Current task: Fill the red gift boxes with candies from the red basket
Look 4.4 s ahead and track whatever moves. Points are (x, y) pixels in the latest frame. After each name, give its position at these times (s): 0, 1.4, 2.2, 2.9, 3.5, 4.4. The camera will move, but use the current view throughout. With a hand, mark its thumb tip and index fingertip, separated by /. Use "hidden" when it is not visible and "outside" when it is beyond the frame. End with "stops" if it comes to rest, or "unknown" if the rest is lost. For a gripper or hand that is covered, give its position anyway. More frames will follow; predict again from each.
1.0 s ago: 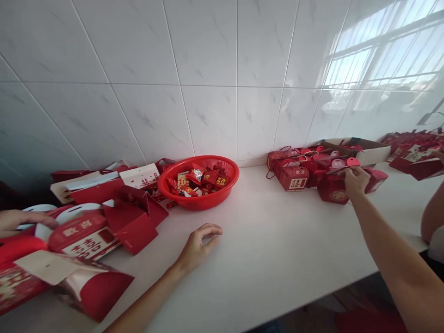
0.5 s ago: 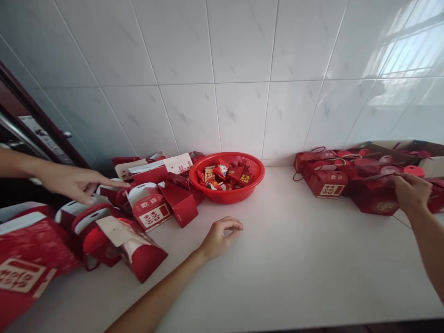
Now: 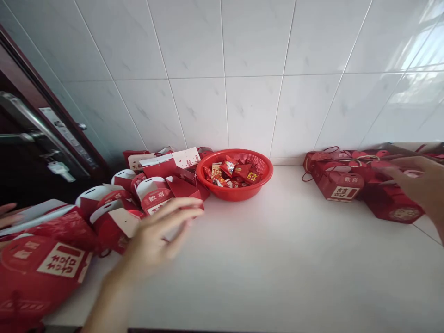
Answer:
red and cream gift box with cartoon couple: (128, 225) (234, 222) stops
left hand: (191, 222)/(204, 216) (246, 197)/(236, 207) (229, 191)/(229, 187) (235, 173)/(242, 172) (239, 166)/(238, 160) (235, 159)/(235, 158)
right hand: (387, 169)/(388, 165) (239, 223)/(241, 213) (238, 165)/(236, 167) (243, 162)/(246, 159) (245, 161)/(248, 160) (238, 160)/(239, 161)

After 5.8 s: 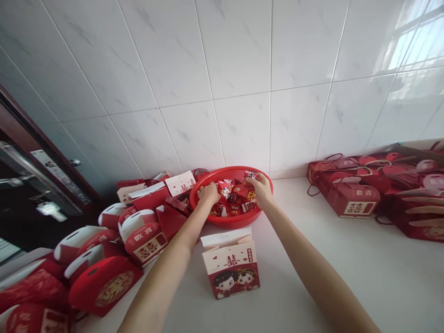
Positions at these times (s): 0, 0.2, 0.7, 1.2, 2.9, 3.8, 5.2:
handful of red and gold wrapped candies: (250, 177) (248, 178) (235, 181) (234, 186) (237, 183) (239, 185) (243, 180)
left hand: (220, 195)/(217, 189) (220, 181)/(221, 179) (225, 176)/(221, 166) (232, 177)/(229, 185) unknown
right hand: (246, 177)/(251, 178) (244, 177)/(247, 178) (234, 186)/(235, 186) (234, 185)/(241, 187) (239, 181)/(242, 182) (237, 183)/(243, 184) (239, 180)/(246, 183)

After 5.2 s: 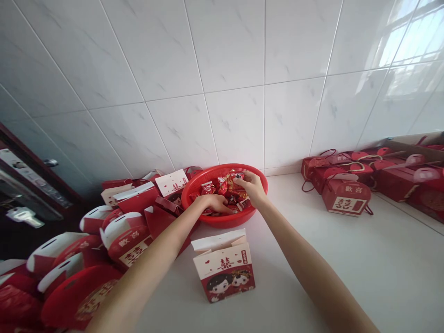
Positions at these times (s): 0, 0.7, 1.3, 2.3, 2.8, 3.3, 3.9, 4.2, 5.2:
handful of red and gold wrapped candies: (237, 179) (240, 175) (242, 174) (242, 175) (245, 174) (242, 176) (244, 175) (244, 176) (240, 178)
right hand: (232, 178)/(240, 182) (239, 173)/(243, 175) (242, 172)/(244, 172) (242, 171)/(245, 172) (247, 169)/(249, 171) (242, 171)/(246, 172) (244, 170)/(248, 172) (243, 171)/(247, 172) (240, 172)/(243, 173)

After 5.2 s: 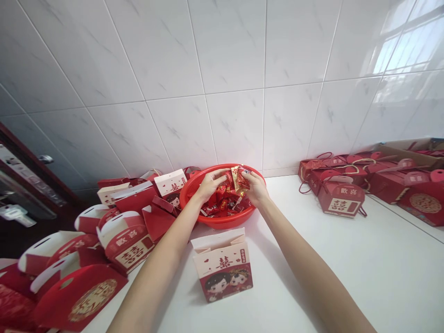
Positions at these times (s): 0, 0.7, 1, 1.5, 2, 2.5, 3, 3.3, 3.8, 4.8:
red and cream gift box with cartoon couple: (223, 267) (223, 267) (223, 267) (223, 267) (224, 266) (232, 234) (237, 243) (238, 245) stops
handful of red and gold wrapped candies: (240, 179) (237, 178) (234, 181) (235, 182) (239, 177) (242, 185) (236, 200) (228, 214) (226, 213) (227, 220)
left hand: (230, 176)/(231, 172) (225, 181)/(224, 175) (224, 184)/(222, 178) (214, 184)/(212, 177) (209, 245)/(217, 248) (220, 230)/(228, 223) (225, 234)/(229, 215) (226, 238)/(225, 223) stops
right hand: (239, 172)/(243, 173) (237, 173)/(240, 174) (233, 177)/(234, 175) (233, 178)/(235, 176) (237, 172)/(237, 171) (243, 183)/(240, 179) (237, 202)/(234, 197) (229, 218)/(229, 216) (228, 217)/(220, 213) (230, 226)/(232, 223)

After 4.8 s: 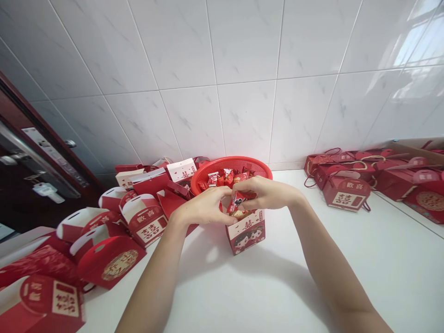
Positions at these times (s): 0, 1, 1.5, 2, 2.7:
red and cream gift box with cartoon couple: (246, 228) (245, 228) (245, 228) (247, 222) (259, 226)
handful of red and gold wrapped candies: (237, 203) (239, 187) hidden hidden hidden
left hand: (237, 219)/(236, 208) (234, 217)/(242, 206) (235, 213)/(246, 201) (239, 206)/(255, 200) (252, 206)/(258, 201)
right hand: (239, 208)/(241, 206) (238, 198)/(236, 193) (242, 194)/(240, 194) (260, 216)/(249, 191) (268, 206)/(264, 193)

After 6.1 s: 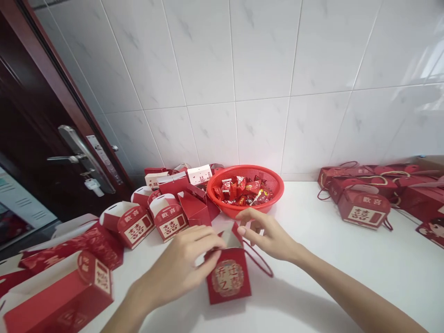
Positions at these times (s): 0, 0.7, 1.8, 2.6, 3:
red gift box with round gold emblem and cord handles: (228, 271) (249, 248) hidden (236, 255) (236, 255)
left hand: (214, 248)/(222, 252) (253, 231)/(243, 243) unknown
right hand: (239, 229)/(238, 226) (265, 224)/(252, 210) (256, 188)/(257, 190) (254, 209)/(250, 200) (254, 210)/(250, 204)

